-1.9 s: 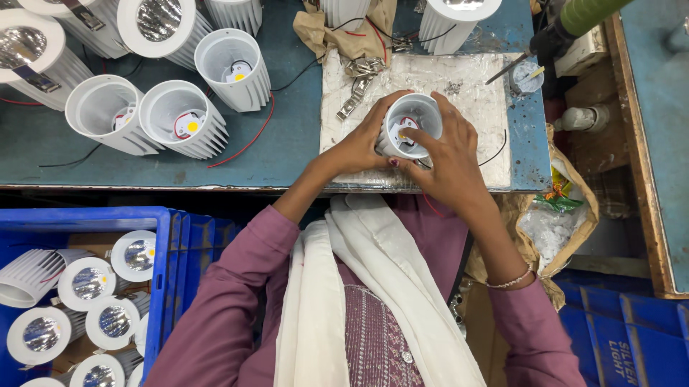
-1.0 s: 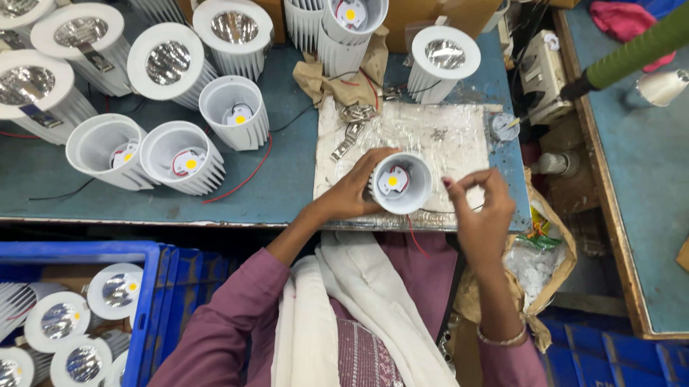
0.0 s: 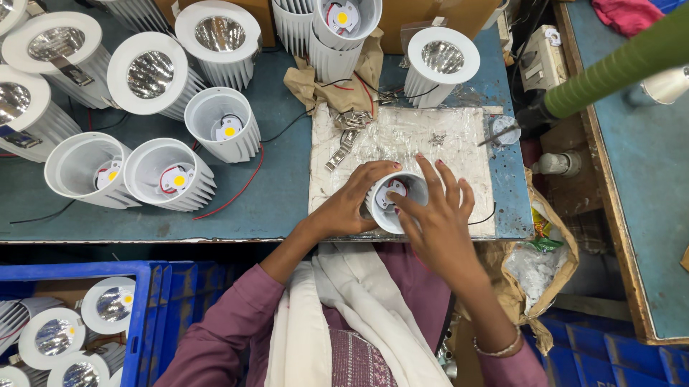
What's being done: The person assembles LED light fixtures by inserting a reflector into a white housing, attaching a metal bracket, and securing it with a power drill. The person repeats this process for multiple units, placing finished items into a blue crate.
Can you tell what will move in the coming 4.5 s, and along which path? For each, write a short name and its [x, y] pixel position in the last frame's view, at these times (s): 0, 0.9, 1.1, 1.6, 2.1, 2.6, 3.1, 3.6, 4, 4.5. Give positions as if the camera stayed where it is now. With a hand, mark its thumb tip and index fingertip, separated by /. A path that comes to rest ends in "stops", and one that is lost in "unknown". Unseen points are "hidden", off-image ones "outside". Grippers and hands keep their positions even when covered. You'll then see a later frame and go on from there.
white finned lamp housing: [397, 202] [386, 193] [385, 197] [394, 196] stops
silver reflector cone: [665, 86] [675, 81] hidden hidden hidden [397, 182] stops
left hand: [388, 227]/[397, 170] [389, 219]/[390, 155] stops
right hand: [400, 215]/[390, 200] [645, 100]/outside [644, 78]/[688, 54] outside unknown

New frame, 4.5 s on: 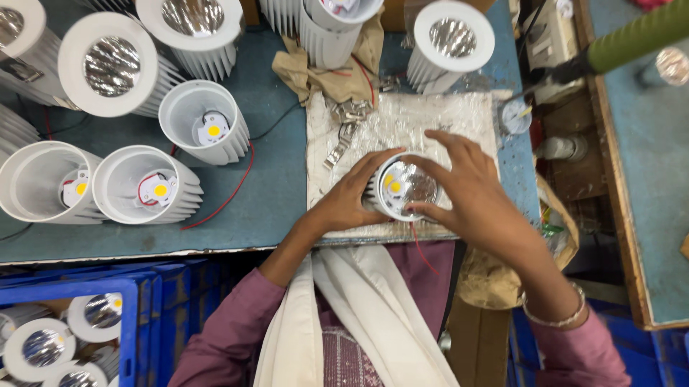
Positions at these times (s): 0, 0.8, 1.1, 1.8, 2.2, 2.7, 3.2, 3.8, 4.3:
silver reflector cone: [408, 186] [413, 183] [415, 184] [414, 189] [425, 190] stops
left hand: [397, 222]/[401, 150] [398, 220]/[403, 150] [397, 221]/[404, 149] [398, 221]/[402, 151] [398, 221]/[402, 152] [381, 218]/[389, 149] outside outside outside
right hand: [407, 212]/[404, 157] [410, 210]/[411, 161] [418, 206]/[403, 165] [401, 218]/[410, 169] [459, 196]/[463, 187] [448, 188]/[441, 206] [447, 190]/[445, 206] [447, 188]/[445, 204] [450, 186]/[448, 201]

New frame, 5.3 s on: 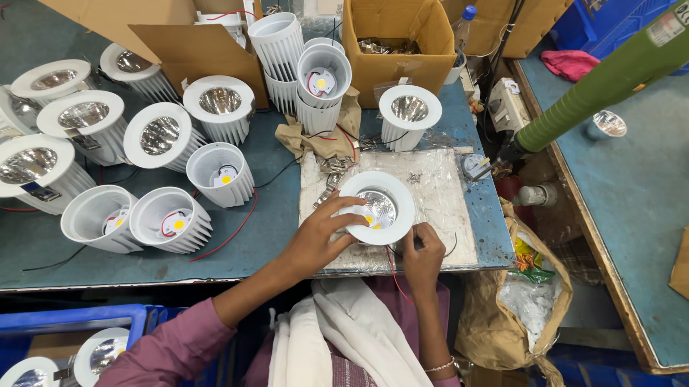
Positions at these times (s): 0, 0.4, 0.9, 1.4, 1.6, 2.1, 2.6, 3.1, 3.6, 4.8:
white finned lamp housing: [375, 218] [377, 220] [375, 220] [378, 216] [374, 218] [376, 222] [374, 248] stops
white trim ring: [377, 207] [378, 213] [377, 211] [380, 208] [377, 211] [377, 212] [386, 217] [378, 222] [369, 221] [370, 221]
left hand: [357, 240]/[367, 224] [356, 247]/[365, 228] [355, 238]/[365, 226] [353, 233]/[366, 221] [353, 234]/[366, 219] [358, 241]/[361, 207] [361, 291]/[373, 206] [370, 284]/[369, 213] [364, 234]/[371, 211] [377, 227]/[397, 213]
right hand: [408, 227]/[411, 236] [396, 241]/[419, 205] [381, 252]/[393, 200] [384, 250]/[397, 197] [380, 251]/[394, 202] [361, 244]/[396, 216] [390, 256]/[398, 219] [388, 241]/[387, 215] [362, 253]/[403, 203] [357, 255]/[407, 206]

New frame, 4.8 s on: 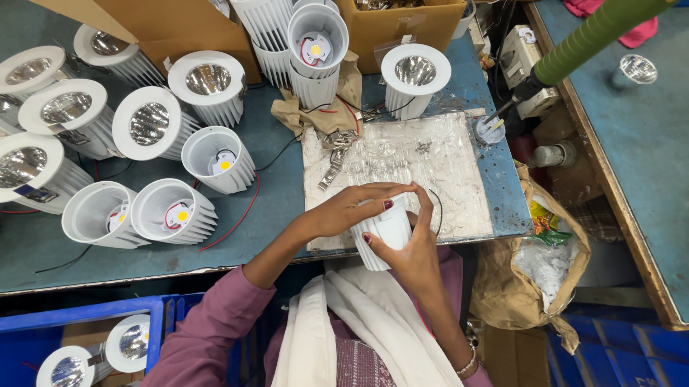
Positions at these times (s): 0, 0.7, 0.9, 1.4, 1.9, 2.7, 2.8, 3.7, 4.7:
white finned lamp housing: [383, 233] [384, 233] [384, 234] [386, 234] [386, 235] [383, 234] [382, 234] [388, 224] [391, 205]
white trim ring: [379, 200] [380, 199] [380, 199] [382, 199] [382, 200] [379, 201] [379, 201] [382, 195] [387, 175]
left hand: [387, 207]/[409, 190] [390, 206]/[406, 190] [391, 206]/[408, 190] [391, 208]/[410, 193] [394, 208]/[411, 201] [392, 204]/[409, 190] [392, 204]/[408, 192] [387, 218]/[396, 173] [393, 236]/[378, 167]
right hand: [367, 237]/[419, 181] [368, 237]/[422, 177] [367, 236]/[423, 175] [372, 236]/[426, 175] [372, 237]/[427, 175] [371, 236]/[423, 173] [371, 236]/[422, 173] [377, 228]/[408, 178] [395, 182]/[401, 154]

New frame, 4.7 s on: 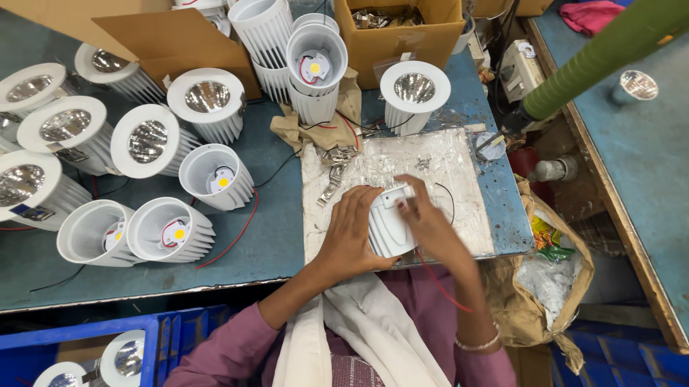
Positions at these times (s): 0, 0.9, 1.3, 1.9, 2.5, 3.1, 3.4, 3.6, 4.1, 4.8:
white finned lamp housing: [392, 225] [390, 230] [390, 253] [388, 253] [390, 267] [392, 282] [393, 283] [393, 282] [391, 283] [380, 317]
silver reflector cone: hidden hidden hidden hidden hidden [370, 246] [370, 247] [368, 246] [366, 248] [365, 285]
white trim ring: [388, 195] [385, 198] [388, 219] [384, 224] [380, 239] [379, 246] [379, 247] [378, 246] [376, 247] [375, 281]
left hand: [394, 256]/[379, 189] [391, 262]/[378, 194] [391, 286]/[379, 217] [379, 290]/[382, 220] [375, 233]/[412, 224] [388, 261]/[419, 236] [388, 263]/[418, 236] [388, 262]/[417, 236] [385, 264]/[415, 235] [386, 300]/[410, 278]
right hand: [396, 202]/[401, 173] [385, 162]/[368, 186] [394, 183]/[372, 201] [375, 277]/[413, 229] [376, 290]/[412, 236] [378, 310]/[415, 247] [378, 312]/[415, 247] [376, 312]/[415, 247] [375, 314]/[417, 247] [372, 339]/[395, 276]

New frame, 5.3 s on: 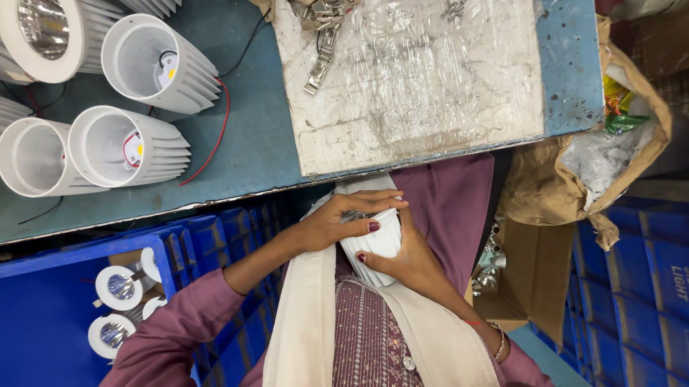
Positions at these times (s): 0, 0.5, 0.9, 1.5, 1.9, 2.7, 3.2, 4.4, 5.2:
white finned lamp housing: [374, 247] [379, 239] [392, 232] [404, 111] [404, 110] [399, 108] [398, 109] [396, 108] [395, 116]
silver reflector cone: [356, 216] [362, 209] [372, 197] hidden hidden hidden hidden hidden hidden
white trim ring: [366, 214] [371, 206] [384, 191] [397, 65] [397, 66] [393, 64] [391, 64] stops
left hand: [376, 231]/[399, 207] [380, 227]/[408, 200] [396, 213]/[430, 179] [402, 79]/[438, 52] [400, 77]/[438, 49] [400, 75]/[434, 50] [398, 74]/[429, 55] [393, 73]/[427, 49] [395, 86]/[432, 55]
right hand: [362, 257]/[384, 203] [368, 250]/[392, 199] [378, 240]/[409, 175] [390, 120]/[431, 52] [389, 120]/[432, 49] [384, 118]/[431, 52] [378, 106]/[432, 47] [370, 105]/[436, 43] [374, 112]/[435, 55]

